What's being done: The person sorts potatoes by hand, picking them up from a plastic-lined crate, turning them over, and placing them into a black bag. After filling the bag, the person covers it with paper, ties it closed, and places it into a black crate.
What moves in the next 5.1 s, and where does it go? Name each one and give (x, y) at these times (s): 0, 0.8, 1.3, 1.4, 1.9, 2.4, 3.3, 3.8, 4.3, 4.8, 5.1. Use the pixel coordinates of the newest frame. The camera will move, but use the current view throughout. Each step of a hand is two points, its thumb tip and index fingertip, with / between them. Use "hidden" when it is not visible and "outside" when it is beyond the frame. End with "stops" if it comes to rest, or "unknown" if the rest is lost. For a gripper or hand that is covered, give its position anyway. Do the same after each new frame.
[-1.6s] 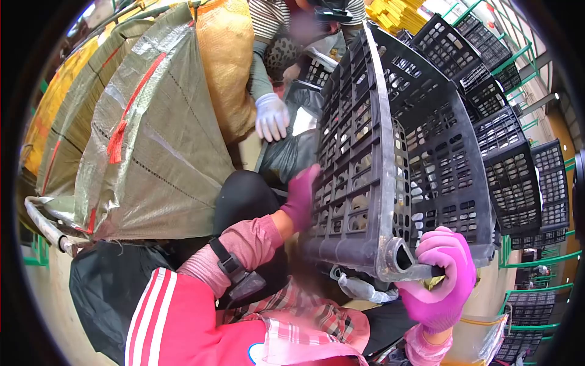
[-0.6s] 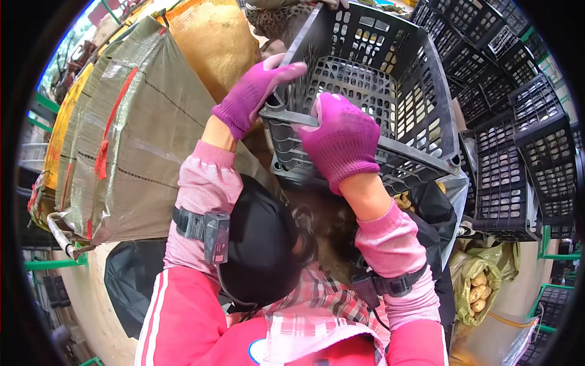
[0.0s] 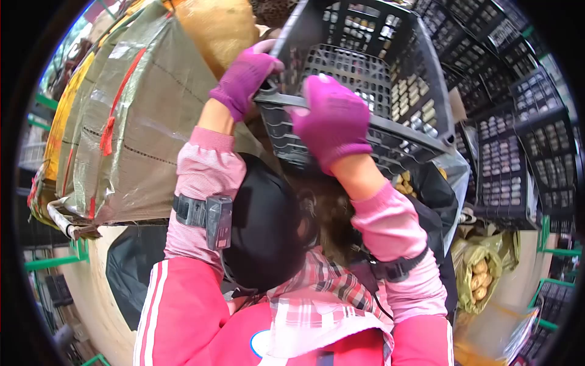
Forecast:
black plastic crate: (355, 91) (347, 120) stops
black fabric bag: (431, 197) (431, 197) (431, 197) (448, 250) (464, 288) (442, 148) (361, 60) (372, 51) (363, 65) (368, 53) (406, 57)
left hand: (279, 65)/(283, 47) (260, 47)/(249, 25) (408, 260)/(427, 236) (401, 274)/(419, 252) (439, 258)/(439, 244) (431, 22)/outside outside/(319, 4) (362, 7)/(357, 9) (368, 32)/(338, 27) (403, 81)/(398, 78) (391, 39)/(395, 60)
right hand: (288, 105)/(309, 95) (434, 243)/(459, 232) (442, 245)/(453, 238) (434, 248)/(445, 240) (449, 278)/(465, 243) (400, 254)/(408, 255) (412, 4)/(404, 4) (392, 24)/(411, 12) (429, 38)/(424, 39) (412, 57)/(407, 59) (436, 66)/(434, 75)

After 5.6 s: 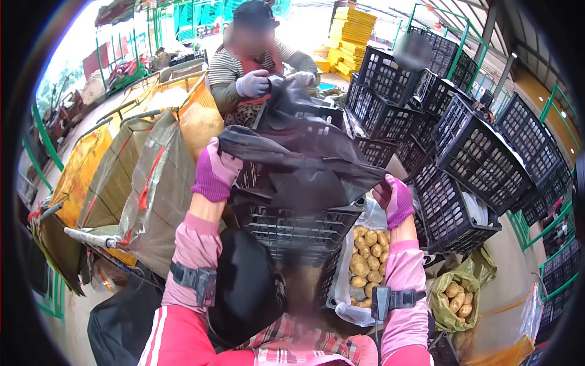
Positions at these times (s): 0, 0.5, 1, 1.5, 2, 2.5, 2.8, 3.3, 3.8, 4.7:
black fabric bag: (306, 156) (304, 174) (300, 176) (310, 177) (276, 162) (280, 173) (285, 172) (295, 178) (300, 179) (292, 181)
left hand: (221, 141)/(234, 137) (236, 133)/(253, 126) (263, 250)/(259, 235) (283, 148)/(280, 142) (208, 175)/(212, 172) (212, 209)/(209, 202) (222, 201)/(204, 182) (236, 226)/(239, 223) (235, 229)/(238, 228) (226, 203)/(237, 204)
right hand: (388, 176)/(385, 176) (407, 188)/(399, 186) (398, 208)/(404, 192) (404, 202)/(407, 187) (404, 207)/(389, 199) (399, 223)/(388, 214) (368, 232)/(381, 212) (375, 236)/(366, 234) (361, 235)/(355, 235) (367, 233)/(371, 233)

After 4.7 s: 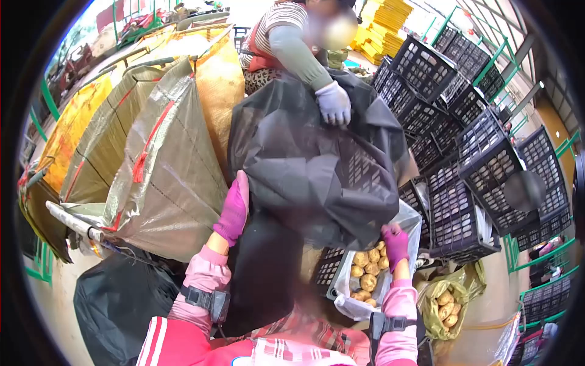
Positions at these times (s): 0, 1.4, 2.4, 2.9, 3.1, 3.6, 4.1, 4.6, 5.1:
black fabric bag: (315, 160) (305, 145) (323, 167) stops
large yellow potato: hidden hidden hidden hidden hidden (373, 269) (367, 269) (389, 273) (394, 274)
left hand: (239, 175)/(250, 176) (257, 189)/(234, 161) (254, 193)/(234, 168) (335, 196)/(340, 170) (397, 283)/(419, 265) (367, 287)/(377, 273) (374, 281)/(384, 263) (390, 258)/(390, 268) (397, 264)/(401, 260)
right hand: (382, 228)/(385, 229) (306, 147)/(313, 131) (378, 184)/(382, 161) (407, 213)/(413, 194) (396, 258)/(398, 253) (367, 277)/(372, 274) (363, 275)/(371, 266) (390, 281)/(402, 263) (414, 271)/(407, 266)

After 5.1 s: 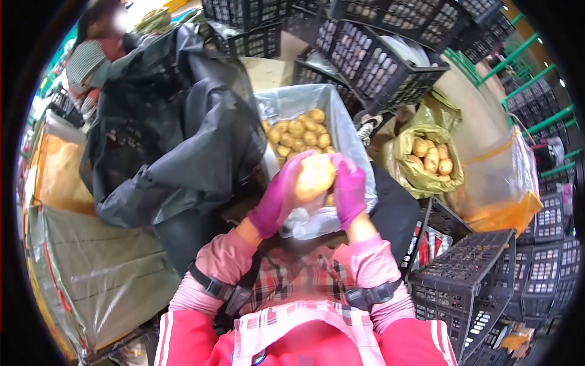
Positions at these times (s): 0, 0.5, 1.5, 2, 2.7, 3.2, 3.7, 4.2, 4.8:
large yellow potato: (314, 178) (299, 176) (301, 179) (300, 176) (300, 178) (124, 103) hidden hidden hidden
left hand: (302, 167)/(311, 155) (292, 167)/(294, 157) (290, 159)/(310, 155) (287, 163)/(312, 163) (291, 165)/(298, 154) (91, 116)/(94, 89) (255, 136)/(271, 109) (290, 175)/(301, 155) (289, 180)/(303, 158)
right hand: (336, 157)/(326, 156) (294, 188)/(308, 153) (313, 174)/(320, 154) (291, 197)/(314, 151) (320, 181)/(316, 160) (336, 169)/(329, 158) (318, 172)/(319, 166) (286, 186)/(290, 178) (311, 193)/(309, 189)

